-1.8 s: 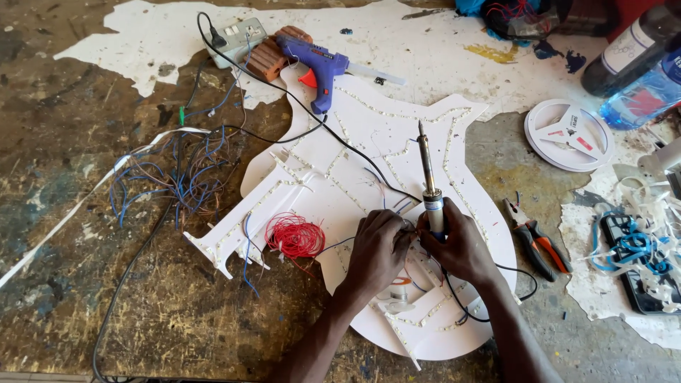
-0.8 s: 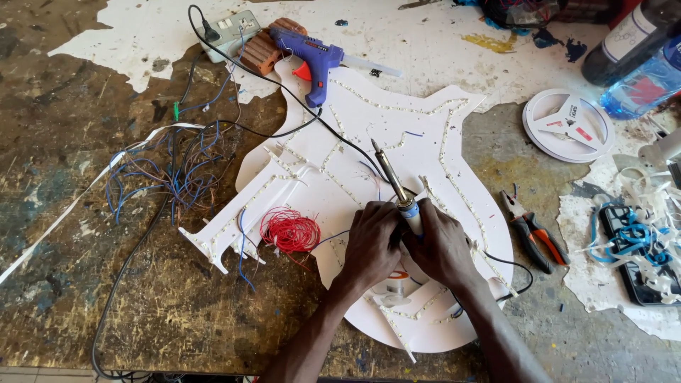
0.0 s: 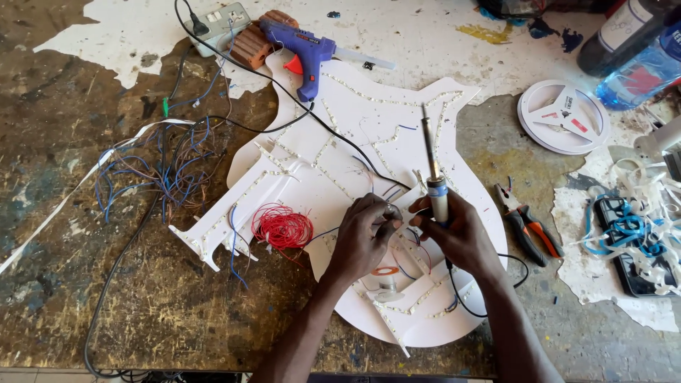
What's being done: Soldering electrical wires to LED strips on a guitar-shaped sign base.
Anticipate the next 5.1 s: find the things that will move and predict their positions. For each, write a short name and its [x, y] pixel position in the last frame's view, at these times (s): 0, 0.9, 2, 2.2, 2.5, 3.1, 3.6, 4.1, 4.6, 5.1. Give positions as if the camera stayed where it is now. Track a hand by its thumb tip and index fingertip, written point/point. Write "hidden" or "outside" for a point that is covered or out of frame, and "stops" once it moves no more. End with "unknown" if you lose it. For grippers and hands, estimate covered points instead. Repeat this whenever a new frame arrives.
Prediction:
blue and grey soldering iron: [436, 187] [415, 197] [486, 169] [507, 187] [523, 198] [496, 203] [492, 203] [490, 206] stops
left hand: [397, 222]/[397, 223] [395, 228]/[396, 222] [388, 225]/[399, 222] [390, 224]/[398, 224] [386, 220]/[396, 219] [374, 217]/[379, 218] [371, 219]/[382, 216] [375, 233]/[392, 225] [373, 234]/[393, 225] [375, 220]/[379, 221]
right hand: [415, 219]/[417, 207] [412, 224]/[416, 216] [479, 212]/[481, 193] [550, 216]/[535, 182] [598, 187]/[554, 191] [561, 182]/[527, 191] [556, 179]/[518, 192] [552, 180]/[514, 194] stops

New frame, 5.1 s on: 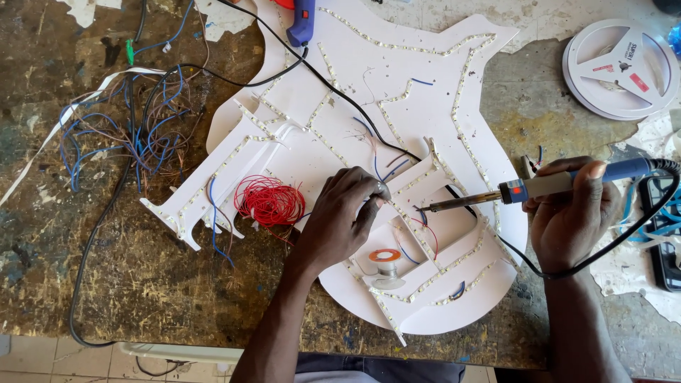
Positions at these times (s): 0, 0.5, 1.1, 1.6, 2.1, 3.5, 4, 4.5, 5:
blue and grey soldering iron: [514, 191] [513, 192] [512, 194] [506, 198] [498, 198] [503, 197] stops
blue wire piece: [308, 214] [308, 212] [322, 208] [323, 207] [324, 206] [309, 213] [307, 213] [305, 213] [323, 206]
left hand: [376, 202]/[381, 203] [370, 207]/[380, 204] [382, 214]/[398, 214] [385, 217]/[398, 215] [384, 216]/[397, 215] [376, 201]/[383, 199] [373, 194]/[379, 195] [372, 194]/[379, 193] [378, 215]/[397, 211]
right hand: [600, 165]/[548, 177] [599, 166]/[549, 177] [596, 169]/[544, 179] [588, 174]/[542, 184] [576, 176]/[533, 187] [586, 174]/[538, 183] [587, 173]/[537, 184] [587, 172]/[538, 183] [591, 171]/[542, 182]

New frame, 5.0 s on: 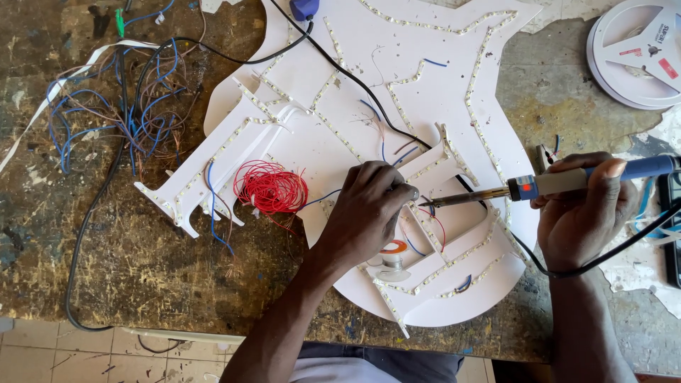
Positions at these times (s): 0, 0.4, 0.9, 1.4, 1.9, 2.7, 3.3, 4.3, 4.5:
blue and grey soldering iron: [522, 188] [519, 188] [513, 188] [511, 188] [515, 187] [527, 183] [529, 183] [536, 180] [539, 177]
right hand: [619, 166]/[562, 175] [613, 165]/[556, 176] [602, 166]/[551, 174] [593, 166]/[545, 177] [599, 166]/[554, 176] [617, 162]/[563, 174] [621, 162]/[565, 173] [635, 159]/[574, 172] [639, 156]/[575, 167]

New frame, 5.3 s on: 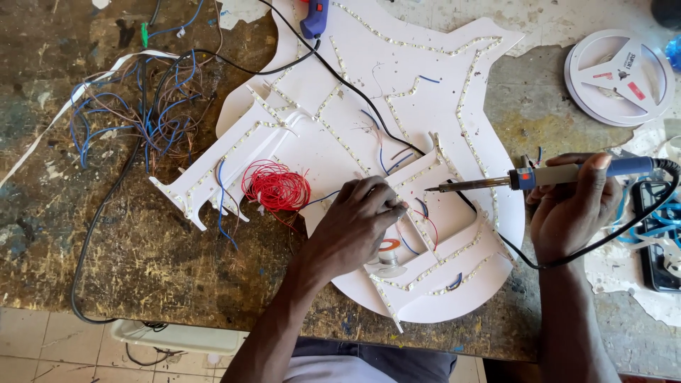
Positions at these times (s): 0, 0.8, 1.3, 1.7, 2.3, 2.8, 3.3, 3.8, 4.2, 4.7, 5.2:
blue and grey soldering iron: [522, 179] [525, 177] [530, 168] [530, 168] [537, 166] [594, 134] [506, 139] [483, 148] [480, 148] stops
blue wire piece: [330, 195] [365, 183] stops
left hand: [384, 225]/[403, 208] [377, 224]/[407, 199] [373, 231]/[393, 210] [370, 238]/[402, 208] [373, 230]/[402, 207] [382, 231]/[402, 205] [359, 235]/[375, 228] [367, 226]/[379, 216] [366, 225]/[378, 217] [364, 224]/[376, 219] [372, 225]/[386, 213]
right hand: [608, 160]/[554, 169] [606, 155]/[551, 166] [599, 148]/[551, 163] [603, 148]/[553, 163] [610, 148]/[568, 156] [641, 151]/[628, 144] [503, 173]/[499, 158] [475, 189]/[468, 173] [474, 189]/[465, 174] [472, 192]/[465, 174] [469, 193]/[461, 175]

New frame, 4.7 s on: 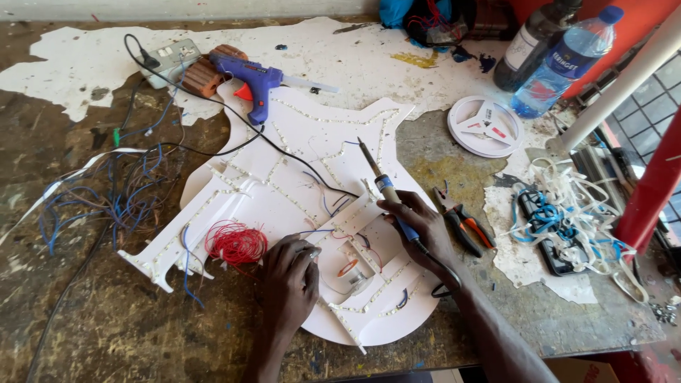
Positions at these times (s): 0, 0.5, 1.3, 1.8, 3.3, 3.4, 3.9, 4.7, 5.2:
left hand: [309, 258]/[318, 251] [317, 258]/[326, 246] [321, 261]/[333, 237] [315, 270]/[336, 241] [321, 261]/[337, 241] [315, 262]/[331, 244] [261, 262]/[268, 249] [250, 265]/[245, 256] [254, 263]/[248, 254]
right hand: [388, 217]/[379, 203] [384, 217]/[374, 203] [383, 218]/[372, 205] [383, 222]/[371, 210] [386, 213]/[377, 200] [392, 209]/[386, 200] [394, 208]/[390, 193] [384, 222]/[374, 212] [385, 224]/[372, 215]

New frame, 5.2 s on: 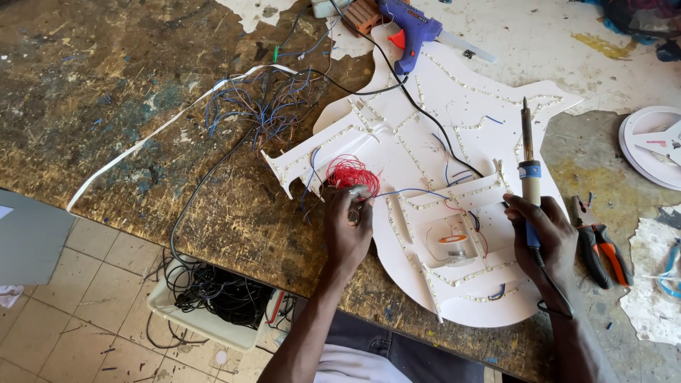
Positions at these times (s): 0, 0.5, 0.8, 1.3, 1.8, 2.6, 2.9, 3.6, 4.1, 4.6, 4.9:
blue and grey soldering iron: [530, 170] [534, 170] [537, 169] [546, 172] [516, 178] [509, 184] [495, 187] [528, 174] [532, 169] [522, 174] [514, 174]
thin reddish-brown wire piece: hidden [385, 217] [410, 210] [453, 222] [461, 227] [450, 213] [439, 213] [509, 203] [460, 207] [452, 213] [456, 212]
left hand: [369, 202]/[367, 192] [365, 203]/[357, 191] [379, 200]/[370, 189] [422, 211]/[413, 197] [431, 216]/[426, 206] [407, 205]/[404, 201] [387, 201]/[387, 199] [498, 222]/[511, 212] [451, 214]/[452, 212] [441, 219]/[442, 218] [446, 218]/[448, 216]
right hand: [515, 211]/[507, 196] [515, 211]/[509, 198] [517, 211]/[512, 198] [516, 210]/[513, 200] [498, 223]/[500, 217] [497, 223]/[491, 219] [493, 228]/[482, 225] [505, 212]/[514, 205] [492, 232]/[506, 208] [491, 241]/[495, 207] [495, 237]/[489, 208]

